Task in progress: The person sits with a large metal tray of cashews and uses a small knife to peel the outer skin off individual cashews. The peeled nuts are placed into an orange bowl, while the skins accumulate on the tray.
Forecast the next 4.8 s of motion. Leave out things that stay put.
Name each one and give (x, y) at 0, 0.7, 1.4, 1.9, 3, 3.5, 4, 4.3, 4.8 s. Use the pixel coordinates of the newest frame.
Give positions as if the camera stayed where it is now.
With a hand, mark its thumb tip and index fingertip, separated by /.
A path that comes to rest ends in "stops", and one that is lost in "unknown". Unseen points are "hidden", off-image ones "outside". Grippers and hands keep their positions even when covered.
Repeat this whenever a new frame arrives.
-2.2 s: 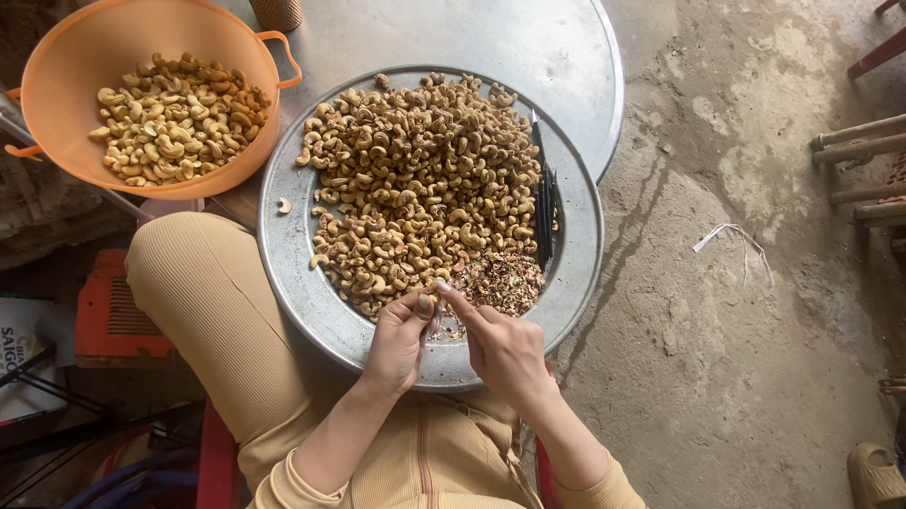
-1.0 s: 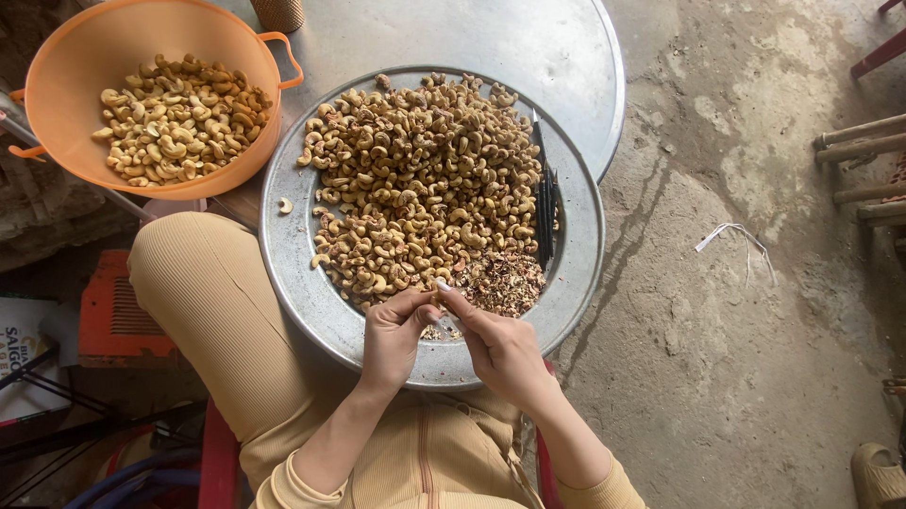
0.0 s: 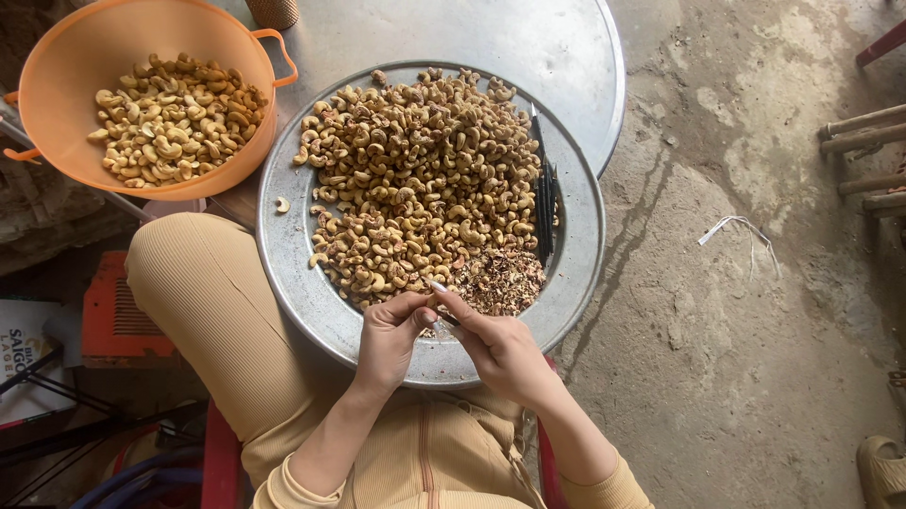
small black peeling knife: (447, 317) (521, 284) (525, 289) (480, 299) (448, 317) stops
cashew nut: hidden hidden (472, 273) (464, 288) (431, 305) (433, 310) (436, 311) (430, 311) (429, 307)
left hand: (439, 307)/(444, 300) (419, 275)/(432, 286) (463, 285)/(472, 269) (466, 291)/(478, 274) (444, 312)/(449, 292) (447, 315)/(447, 298) (453, 321)/(450, 303) (445, 318)/(446, 299) (443, 313)/(443, 294)
right hand: (461, 332)/(441, 292) (524, 302)/(516, 263) (527, 305)/(518, 268) (492, 319)/(479, 281) (452, 333)/(434, 287) (466, 324)/(439, 294) (471, 317)/(442, 289) (454, 329)/(433, 289) (459, 325)/(437, 290)

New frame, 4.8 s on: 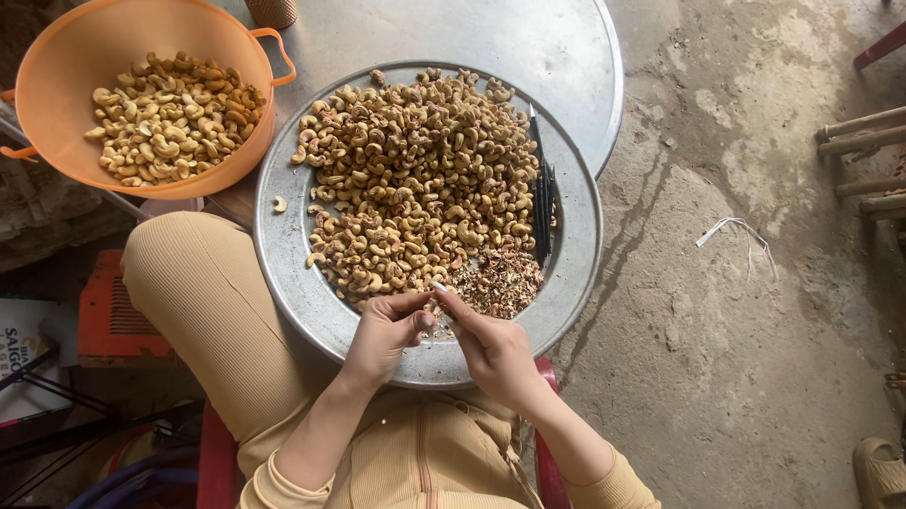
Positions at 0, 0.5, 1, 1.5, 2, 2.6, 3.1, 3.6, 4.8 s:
left hand: (442, 314)/(442, 294) (444, 314)/(441, 291) (438, 310)/(443, 295) (434, 307)/(444, 299) (427, 309)/(437, 317) (416, 296)/(435, 292) (422, 299)/(435, 285) (418, 299)/(426, 285) (415, 297)/(433, 310)

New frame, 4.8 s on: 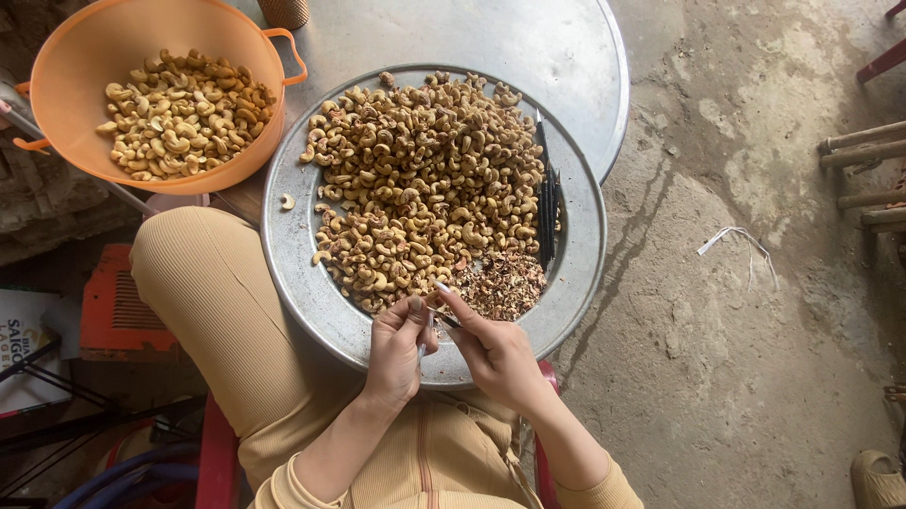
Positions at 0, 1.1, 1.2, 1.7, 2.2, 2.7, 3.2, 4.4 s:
left hand: (420, 296)/(438, 309) (413, 304)/(429, 324) (411, 304)/(428, 324) (415, 307)/(420, 325) (409, 303)/(423, 325) (413, 300)/(431, 323) (410, 306)/(416, 323) (416, 311)/(421, 309)
right hand: (457, 334)/(444, 292) (457, 331)/(437, 298) (457, 327)/(437, 293) (447, 335)/(436, 296) (443, 330)/(427, 293) (454, 323)/(432, 293) (451, 335)/(439, 291) (436, 323)/(424, 292)

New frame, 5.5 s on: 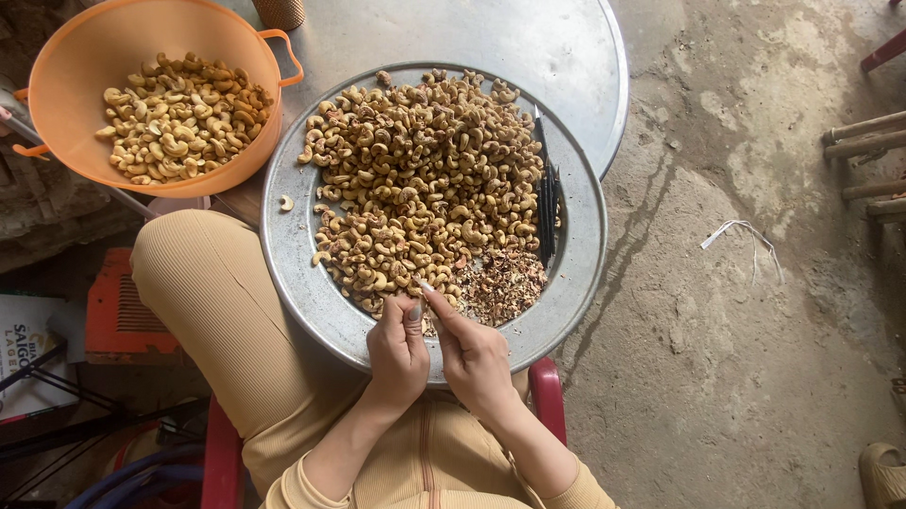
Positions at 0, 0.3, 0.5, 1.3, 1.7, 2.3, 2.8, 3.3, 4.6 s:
small black peeling knife: (429, 311) (432, 308) (432, 310) (440, 313) (447, 312) (532, 279) (483, 299) (443, 311) (443, 323)
cashew nut: hidden hidden hidden hidden hidden hidden (421, 271) (418, 300) (425, 311)
left hand: (412, 311)/(417, 319) (403, 297)/(419, 313) (405, 302)/(419, 312) (411, 309)/(425, 312) (416, 310)/(430, 318) (442, 275)/(435, 268) (418, 273)/(429, 262) (437, 306)/(439, 291) (439, 316)/(436, 303)
right hand: (440, 325)/(431, 290) (441, 327)/(427, 289) (442, 327)/(427, 288) (446, 327)/(432, 286) (458, 323)/(442, 289) (532, 290)/(530, 252) (488, 315)/(476, 280) (454, 325)/(435, 284) (451, 335)/(432, 289)

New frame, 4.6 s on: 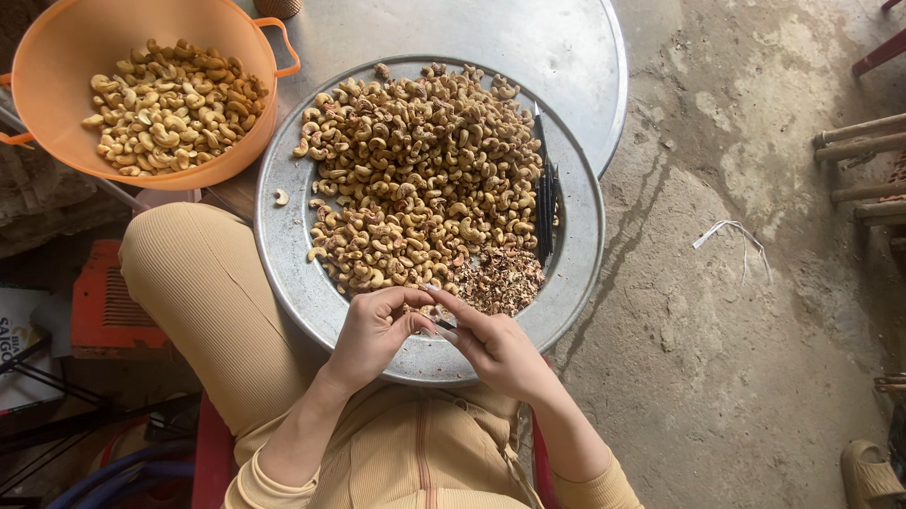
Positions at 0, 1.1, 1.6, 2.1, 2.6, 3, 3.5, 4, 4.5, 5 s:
small black peeling knife: (443, 324) (444, 315) (441, 322) (437, 321) (435, 321) (439, 325) (440, 323) (439, 319) (470, 321) (447, 317)
cashew nut: (425, 311) (422, 309) (422, 311) (419, 314) (416, 314) (420, 317) (421, 319) (422, 318) (403, 288) (419, 296)
left hand: (439, 317)/(437, 303) (433, 316)/(431, 295) (434, 317)/(427, 295) (437, 326)/(432, 303) (433, 328)/(427, 307) (435, 330)/(427, 308) (434, 331)/(426, 309) (434, 333)/(426, 309) (394, 291)/(419, 279) (395, 292)/(413, 283)

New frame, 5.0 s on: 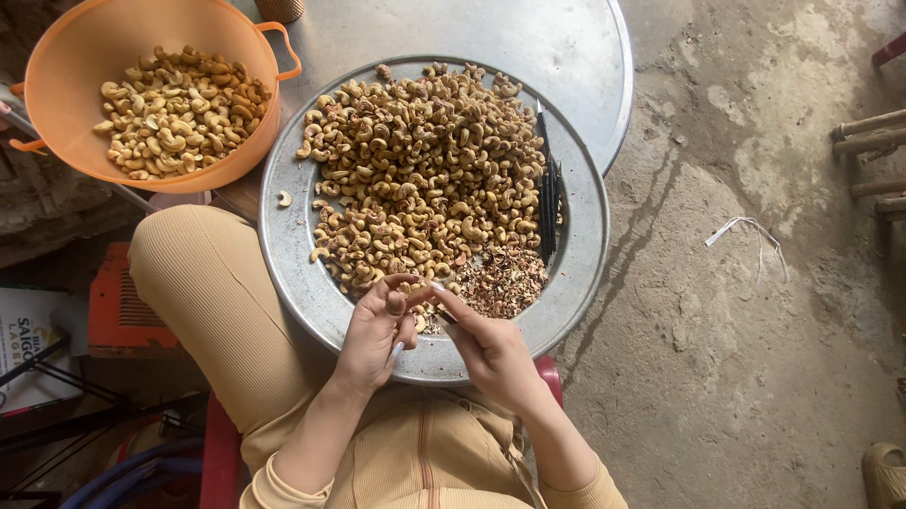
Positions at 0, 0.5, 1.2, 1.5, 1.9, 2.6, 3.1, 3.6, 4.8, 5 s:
small black peeling knife: (444, 315) (427, 323) (426, 312) (424, 309) (422, 312) (426, 310) (421, 311) (422, 311) (425, 312) (426, 318)
cashew nut: (418, 294) (407, 302) stops
left hand: (394, 290)/(412, 282) (413, 310)/(410, 287) (412, 309)/(420, 296) (394, 307)/(415, 290) (393, 309)/(416, 297) (389, 307)/(420, 298) (388, 308)/(419, 298) (383, 307)/(417, 296) (385, 306)/(415, 288) (390, 303)/(419, 291)
right hand: (455, 333)/(441, 295) (428, 334)/(426, 275) (434, 327)/(426, 278) (433, 331)/(431, 273) (433, 331)/(422, 288) (436, 327)/(421, 289) (433, 329)/(419, 286) (433, 326)/(416, 288) (432, 330)/(427, 285) (433, 334)/(426, 287)

